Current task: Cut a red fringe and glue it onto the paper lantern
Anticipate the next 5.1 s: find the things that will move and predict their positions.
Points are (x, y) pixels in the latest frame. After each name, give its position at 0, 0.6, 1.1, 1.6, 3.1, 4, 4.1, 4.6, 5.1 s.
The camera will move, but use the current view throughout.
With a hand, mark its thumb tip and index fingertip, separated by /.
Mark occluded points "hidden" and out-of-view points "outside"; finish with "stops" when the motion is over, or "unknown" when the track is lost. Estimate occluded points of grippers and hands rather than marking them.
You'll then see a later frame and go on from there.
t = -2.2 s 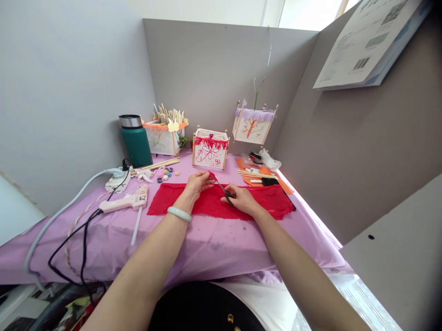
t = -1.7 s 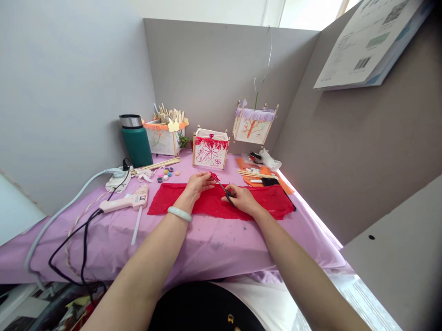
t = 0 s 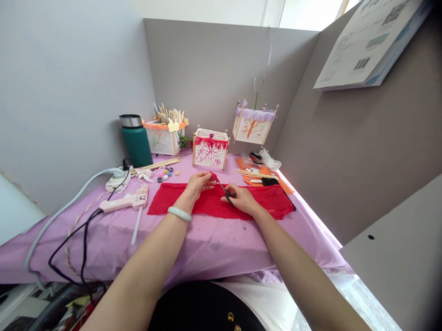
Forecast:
black-handled scissors: (227, 192) (227, 192) (227, 191) (229, 189) (234, 184) stops
small red fringe strip: (215, 177) (215, 177) (215, 177) (217, 177) (224, 191) stops
left hand: (212, 174)/(212, 176) (212, 174)/(212, 176) (212, 172)/(211, 175) (215, 174)/(215, 177) (226, 185)/(222, 191) stops
right hand: (222, 199)/(225, 193) (222, 198)/(226, 194) (222, 197)/(226, 191) (224, 194)/(227, 188) (227, 191)/(228, 180) stops

